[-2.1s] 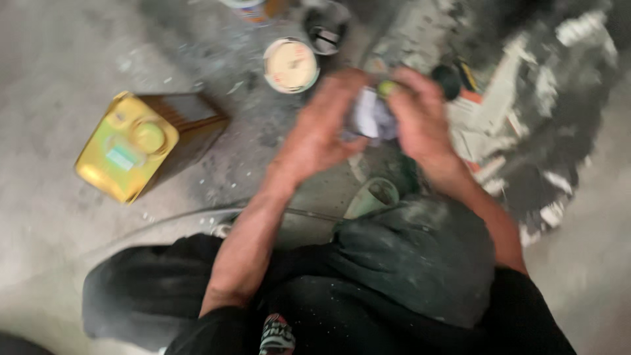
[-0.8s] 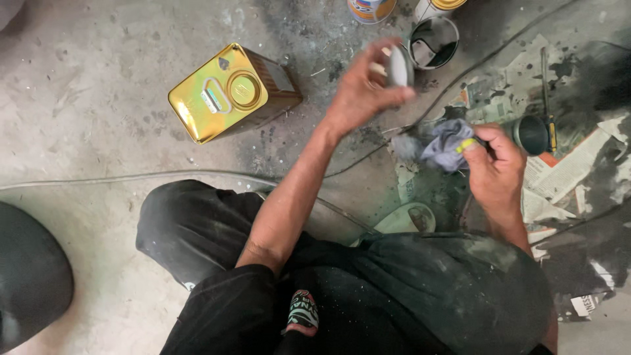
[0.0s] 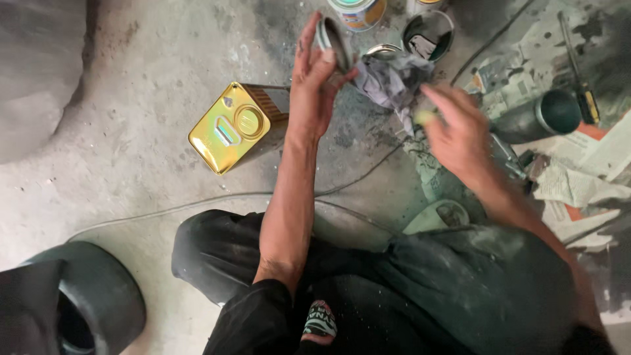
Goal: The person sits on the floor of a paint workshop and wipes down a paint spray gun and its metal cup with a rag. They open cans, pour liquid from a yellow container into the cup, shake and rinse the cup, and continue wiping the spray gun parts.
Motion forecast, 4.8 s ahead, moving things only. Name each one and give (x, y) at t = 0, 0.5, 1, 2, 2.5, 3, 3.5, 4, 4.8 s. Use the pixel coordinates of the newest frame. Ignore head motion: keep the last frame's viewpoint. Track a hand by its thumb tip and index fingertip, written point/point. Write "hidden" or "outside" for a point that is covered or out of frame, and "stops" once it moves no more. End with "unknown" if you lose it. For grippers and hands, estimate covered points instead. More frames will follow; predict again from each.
yellow rectangular metal can: (237, 125) (237, 125) (237, 125) (237, 125) (237, 125) (237, 125) (249, 114) (246, 113) (256, 144)
grey-purple rag: (391, 84) (385, 72) stops
round white spray cup lid: (333, 44) (344, 5) outside (293, 3) (293, 3) hidden hidden hidden hidden
spray gun with metal cup: (523, 128) (523, 128) (523, 128) (523, 128) (523, 128) (523, 128) (529, 131) (501, 129) (374, 133)
small yellow-green scrap of tape: (424, 117) (483, 142) (465, 122) hidden hidden hidden (137, 76) hidden hidden
left hand: (329, 58)/(316, 19) outside outside unknown
right hand: (430, 115)/(427, 88) (484, 141)/(475, 146) (469, 119)/(460, 128) (302, 56)/(309, 51) (314, 64)/(322, 44) (507, 47)/(511, 52) (505, 163)/(509, 147) (473, 173)/(481, 148) (394, 167)/(384, 141)

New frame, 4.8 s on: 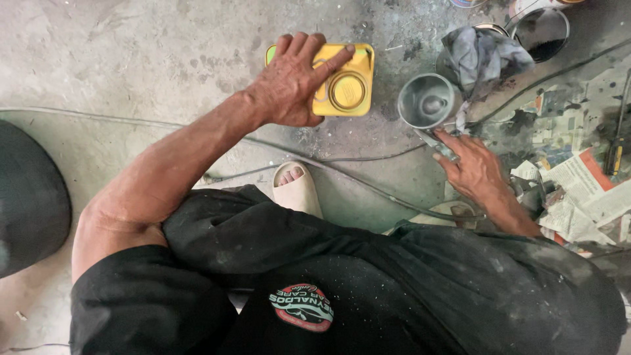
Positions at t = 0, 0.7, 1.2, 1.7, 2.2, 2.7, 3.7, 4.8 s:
yellow rectangular metal can: (330, 81) (374, 110) (369, 103) (367, 103) (367, 104) (367, 104) (372, 104) (345, 88)
spray gun with metal cup: (434, 118) (438, 121) (450, 132) (457, 136) (460, 136) (460, 137) (449, 126) (444, 134)
left hand: (313, 113)/(352, 50) (340, 134)/(406, 98) (359, 139)/(422, 102) (367, 141)/(428, 107) (369, 140)/(427, 108) (370, 140)/(428, 108) (343, 134)/(410, 96) (328, 115)/(373, 53)
right hand: (437, 156)/(438, 129) (445, 164)/(447, 136) (453, 172)/(458, 145) (458, 175)/(463, 149) (457, 174)/(463, 149) (456, 175)/(462, 151) (451, 168)/(451, 142) (445, 171)/(448, 149)

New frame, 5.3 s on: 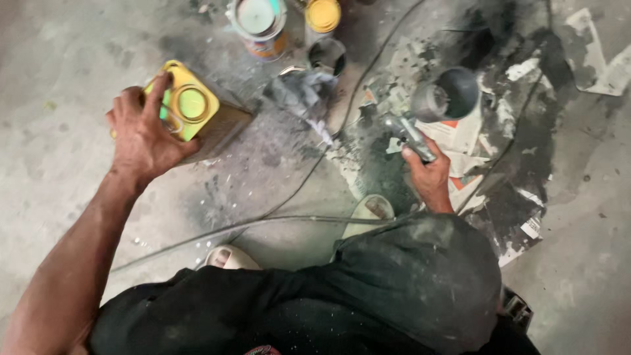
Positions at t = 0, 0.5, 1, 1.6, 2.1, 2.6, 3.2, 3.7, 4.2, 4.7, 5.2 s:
yellow rectangular metal can: (192, 110) (196, 112) (178, 112) stops
spray gun with metal cup: (432, 113) (466, 149) (454, 133) (510, 93) (524, 103) (458, 130) (402, 149) (373, 154) (394, 135) stops
left hand: (198, 144)/(170, 78) (200, 149)/(167, 76) (262, 130)/(269, 87) (285, 148)/(294, 128) (282, 144)/(291, 126) (297, 141)/(307, 121) (316, 143)/(327, 128) (290, 117)/(283, 107) (341, 167)/(349, 133) (350, 162)/(351, 144) (354, 173)/(358, 149)
right hand: (407, 151)/(413, 135) (436, 176)/(438, 166) (423, 166)/(424, 157) (478, 119)/(488, 107) (494, 112)/(502, 113) (424, 159)/(440, 145) (383, 179)/(388, 160) (370, 186)/(369, 171) (382, 182)/(377, 162) (387, 181)/(377, 160) (388, 181)/(381, 160)

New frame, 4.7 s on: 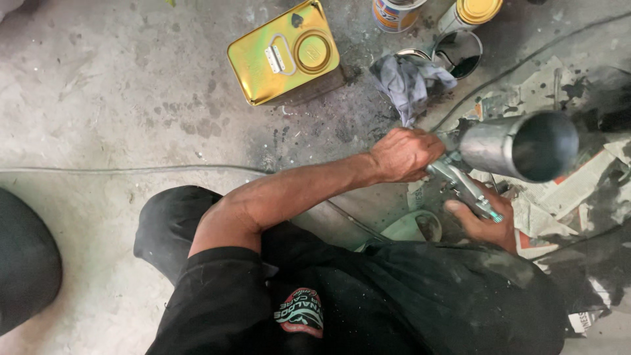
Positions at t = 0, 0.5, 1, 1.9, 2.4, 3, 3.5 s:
spray gun with metal cup: (488, 160) (485, 159) (511, 156) (526, 154) (518, 155) (508, 160) (506, 158)
left hand: (423, 170)/(434, 153) (422, 182)/(438, 160) (454, 155)/(451, 157) (461, 148)/(451, 156) (460, 142)/(451, 162) (458, 139)/(443, 166) (454, 138)/(443, 165)
right hand: (452, 205)/(453, 180) (454, 205)/(456, 181) (466, 201)/(462, 183) (478, 196)/(478, 178) (474, 199)/(474, 180) (466, 204)/(464, 185) (461, 204)/(459, 184)

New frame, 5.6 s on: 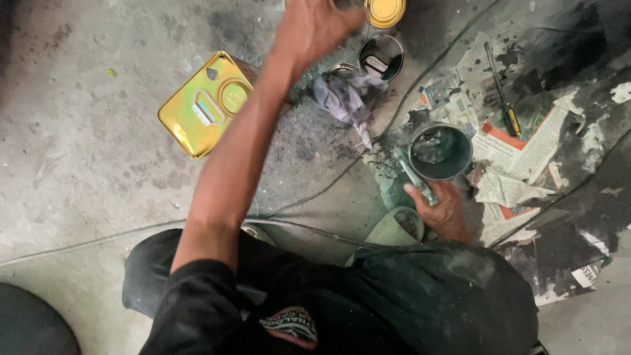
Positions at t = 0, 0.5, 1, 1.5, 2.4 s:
round white spray cup lid: hidden (434, 134) (395, 141) (390, 140) (307, 141)
spray gun with metal cup: (432, 162) (431, 164) (389, 176) (386, 181) (318, 168)
left hand: (365, 26)/(352, 5) (433, 167)/(456, 118) (411, 167)/(418, 126) (399, 158)/(402, 134) (322, 139)/(312, 118)
right hand: (407, 187)/(416, 173) (411, 182)/(417, 172) (382, 198)/(383, 175) (376, 198)/(381, 179) (455, 141)/(466, 134)

